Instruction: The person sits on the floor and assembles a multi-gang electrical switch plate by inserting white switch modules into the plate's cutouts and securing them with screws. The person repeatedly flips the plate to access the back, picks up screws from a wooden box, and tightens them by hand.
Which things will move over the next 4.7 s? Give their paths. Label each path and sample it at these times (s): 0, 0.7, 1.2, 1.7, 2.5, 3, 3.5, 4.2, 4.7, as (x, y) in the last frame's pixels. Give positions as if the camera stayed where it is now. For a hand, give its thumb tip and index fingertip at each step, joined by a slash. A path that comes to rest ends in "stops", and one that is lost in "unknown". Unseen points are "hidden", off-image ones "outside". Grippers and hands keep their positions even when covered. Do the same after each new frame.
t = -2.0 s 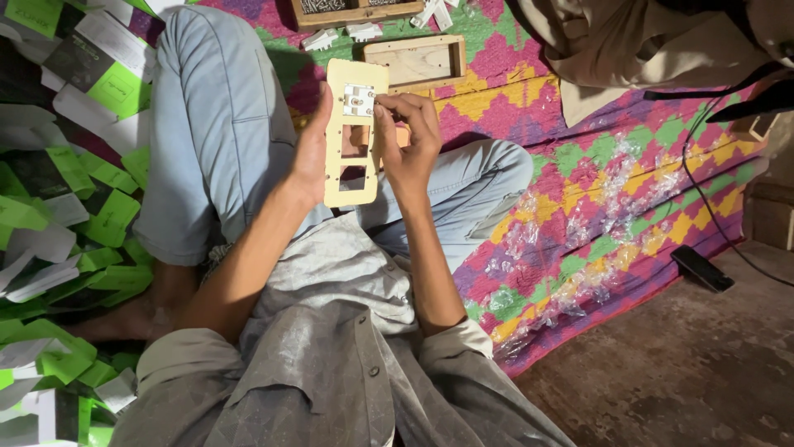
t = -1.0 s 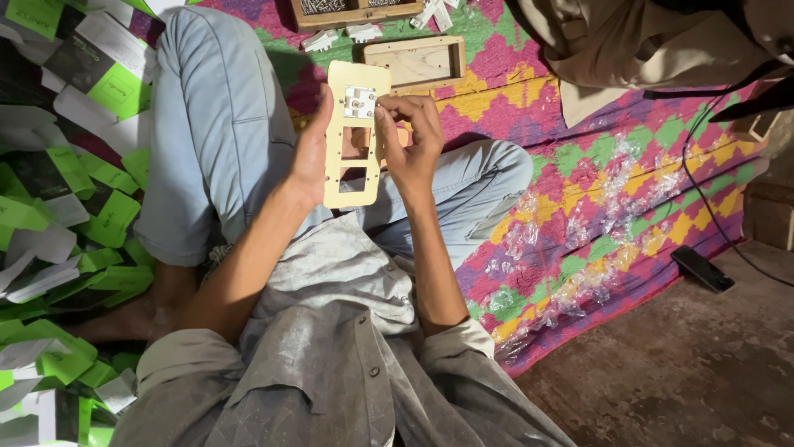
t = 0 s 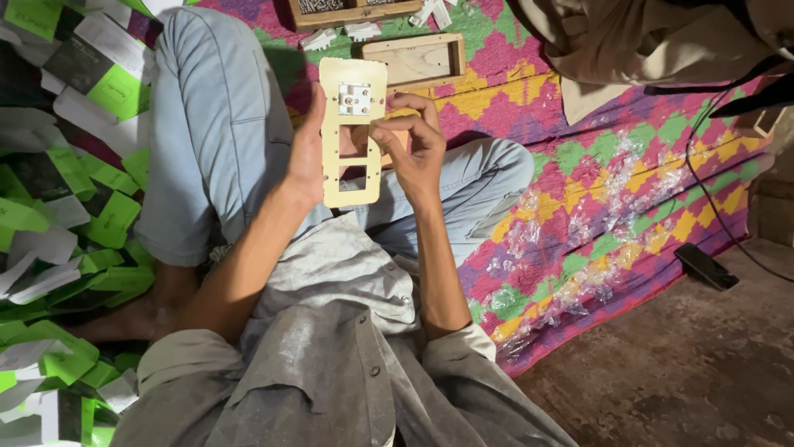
blue and cream switch plate: (352, 132) (352, 130) (351, 131) (351, 130) (338, 126) (337, 126) (335, 124) (329, 119) (368, 100)
shallow pale wooden box: (413, 61) (413, 61) (413, 61) (413, 61) (413, 61) (413, 61) (413, 61) (401, 83) (406, 85)
left hand: (313, 87)/(371, 89) (307, 87)/(372, 91) (308, 83)/(365, 83) (309, 84)/(372, 86) (295, 87)/(354, 80) (292, 79)/(356, 74) (291, 83)/(357, 81) (313, 94)/(328, 86) (365, 106)/(335, 83)
right hand: (371, 130)/(378, 118) (377, 130)/(384, 105) (367, 134)/(387, 106) (368, 135)/(385, 110) (429, 379)/(421, 330) outside/(452, 434) (478, 370)/(469, 345) (383, 111)/(392, 92) (406, 140)/(410, 118)

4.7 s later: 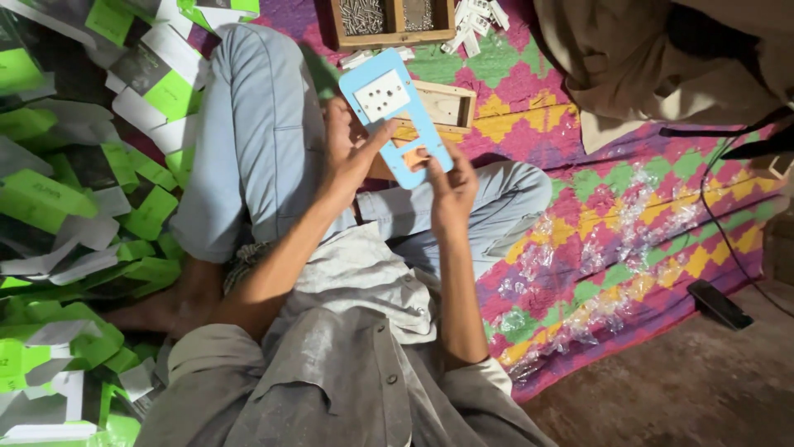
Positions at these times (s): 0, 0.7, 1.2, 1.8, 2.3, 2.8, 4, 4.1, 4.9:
blue and cream switch plate: (396, 119) (419, 174) (412, 175) (408, 164) (407, 153) stops
white switch module: (397, 55) (397, 55) (394, 56) (442, 116) (431, 161) (414, 157) (403, 155) stops
left hand: (392, 124)/(366, 102) (427, 176)/(421, 151) (416, 173)/(411, 151) (403, 165)/(397, 146) (397, 151)/(391, 133) (400, 149)/(394, 134) (412, 166)/(394, 146) (410, 164)/(392, 145) (408, 159)/(390, 140)
right hand: (429, 159)/(433, 139) (448, 101)/(455, 88) (388, 51)/(419, 53) (450, 124)/(467, 97) (436, 165)/(459, 143) (423, 155)/(433, 134) unknown

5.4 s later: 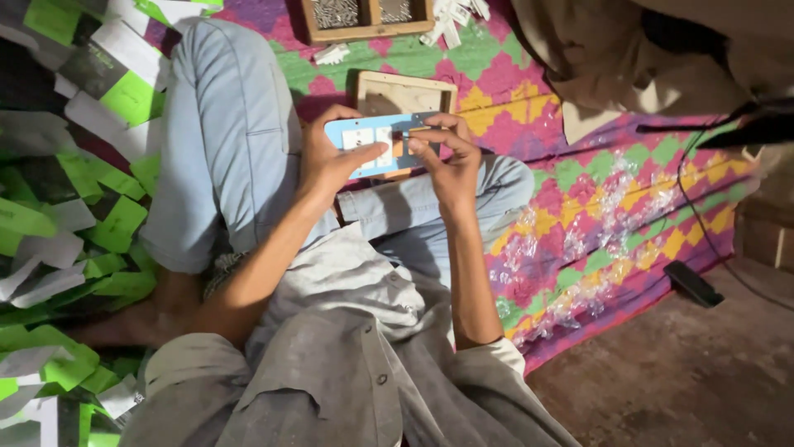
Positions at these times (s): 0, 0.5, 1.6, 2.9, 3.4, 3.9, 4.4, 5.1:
blue and cream switch plate: (387, 144) (383, 143) (385, 141) (420, 138) (324, 71) (320, 77) (322, 75) (341, 71)
white switch module: (385, 145) (383, 147) (381, 144) (403, 143) (328, 94) (325, 94) (327, 93) (343, 89)
left hand: (385, 148)/(365, 125) (385, 146)/(362, 125) (384, 154)/(369, 133) (418, 178)/(398, 120) (302, 96)/(332, 88) (293, 95)/(337, 87) (291, 91)/(340, 80) (308, 80)/(351, 76)
right hand: (408, 144)/(414, 133) (386, 139)/(391, 128) (388, 149)/(396, 124) (469, 114)/(452, 117) outside (398, 3)/outside (391, 8)/outside (387, 107)/(383, 94)

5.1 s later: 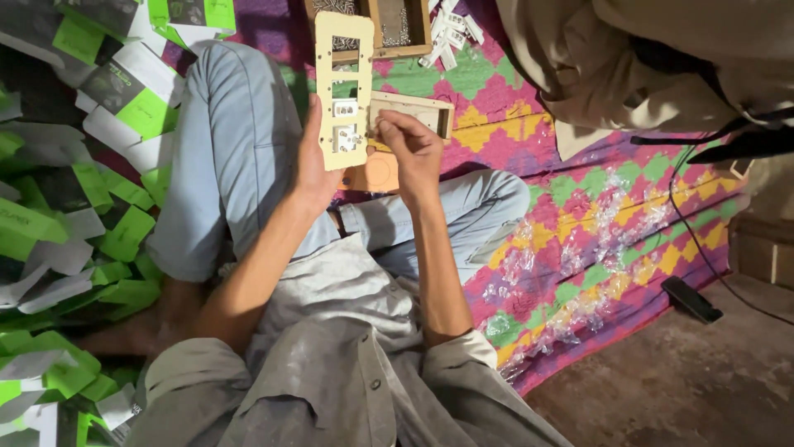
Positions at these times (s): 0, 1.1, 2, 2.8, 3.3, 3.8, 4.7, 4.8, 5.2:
blue and cream switch plate: (344, 91) (355, 98) (354, 97) (362, 98) (362, 98) (312, 90) (316, 93) (316, 93) (331, 93)
white switch module: (345, 108) (354, 115) (353, 115) (359, 117) (357, 118) (317, 99) (320, 100) (320, 100) (333, 104)
left hand: (312, 99)/(353, 96) (319, 106)/(360, 106) (317, 102)/(359, 102) (327, 109)/(360, 108) (324, 107)/(360, 103) (280, 99)/(322, 87) (282, 95)/(328, 86) (284, 95)/(332, 89) (299, 96)/(342, 90)
right hand: (386, 125)/(383, 113) (375, 123)/(371, 114) (375, 122)/(378, 112) (379, 126)/(386, 125) (385, 130)/(394, 135) (436, 147)/(440, 140) (409, 144)/(406, 143) (410, 143)/(407, 142) (420, 139)/(421, 138)

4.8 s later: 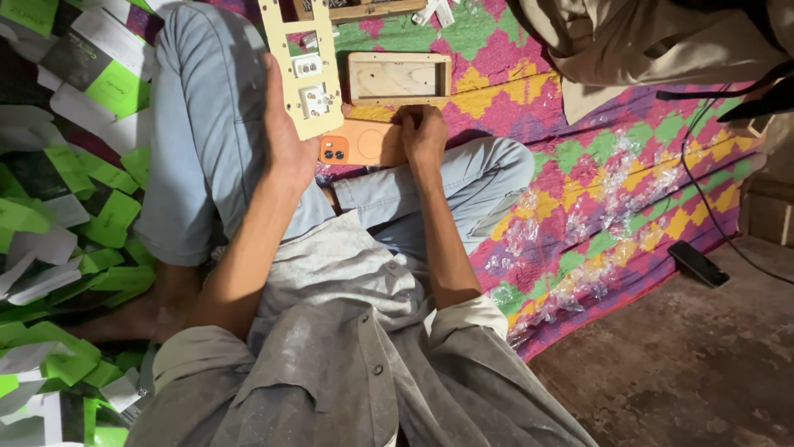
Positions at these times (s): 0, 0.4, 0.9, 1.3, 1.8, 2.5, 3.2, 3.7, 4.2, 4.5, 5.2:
blue and cream switch plate: (301, 58) (318, 57) (352, 100) (357, 96) (363, 95) (360, 93) (359, 91) (364, 89) (355, 87) stops
white switch module: (306, 66) (321, 70) (354, 116) (356, 115) (361, 114) (358, 112) (357, 110) (359, 109) (355, 107) stops
left hand: (266, 61)/(318, 54) (283, 63)/(330, 54) (319, 103)/(361, 108) (325, 104)/(353, 103) (331, 100)/(367, 109) (323, 98)/(361, 99) (319, 97)/(357, 97) (323, 97)/(358, 92) (313, 96)/(356, 92) stops
right hand: (407, 111)/(404, 109) (418, 105)/(419, 105) (390, 119)/(388, 106) (377, 128)/(375, 116) (382, 121)/(380, 110) (379, 120)/(380, 109) (376, 117)/(383, 110) (373, 112)/(380, 110) (363, 147)/(380, 103) (355, 153)/(381, 114) (355, 148)/(381, 112)

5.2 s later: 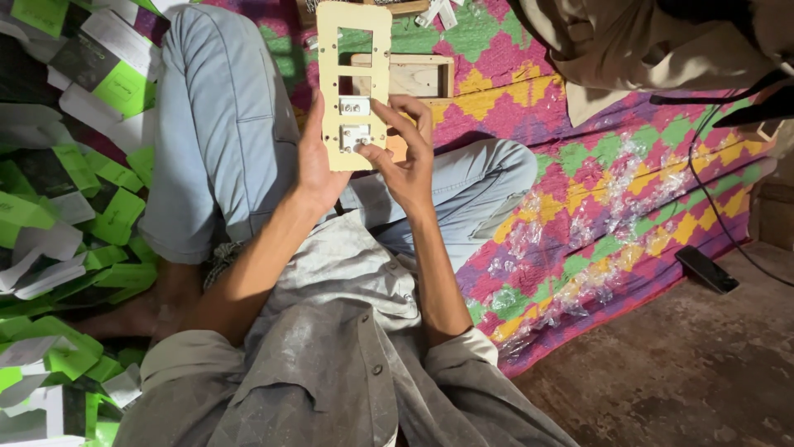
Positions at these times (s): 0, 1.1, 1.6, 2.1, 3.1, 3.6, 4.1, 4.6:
blue and cream switch plate: (355, 87) (349, 84) (377, 82) (368, 108) (356, 115) (352, 111) (351, 107) (350, 100)
white switch module: (354, 107) (348, 104) (371, 107) (372, 126) (359, 127) (355, 123) (354, 120) (355, 117)
left hand: (312, 95)/(361, 93) (306, 93)/(352, 90) (370, 125)/(348, 92) (379, 124)/(370, 105) (371, 121)/(360, 109) (369, 118)/(357, 104) (367, 114)/(356, 99) (367, 111)/(354, 94)
right hand: (358, 149)/(384, 113) (352, 145)/(379, 113) (373, 154)/(390, 113) (383, 158)/(392, 118) outside outside outside (414, 107)/(410, 99)

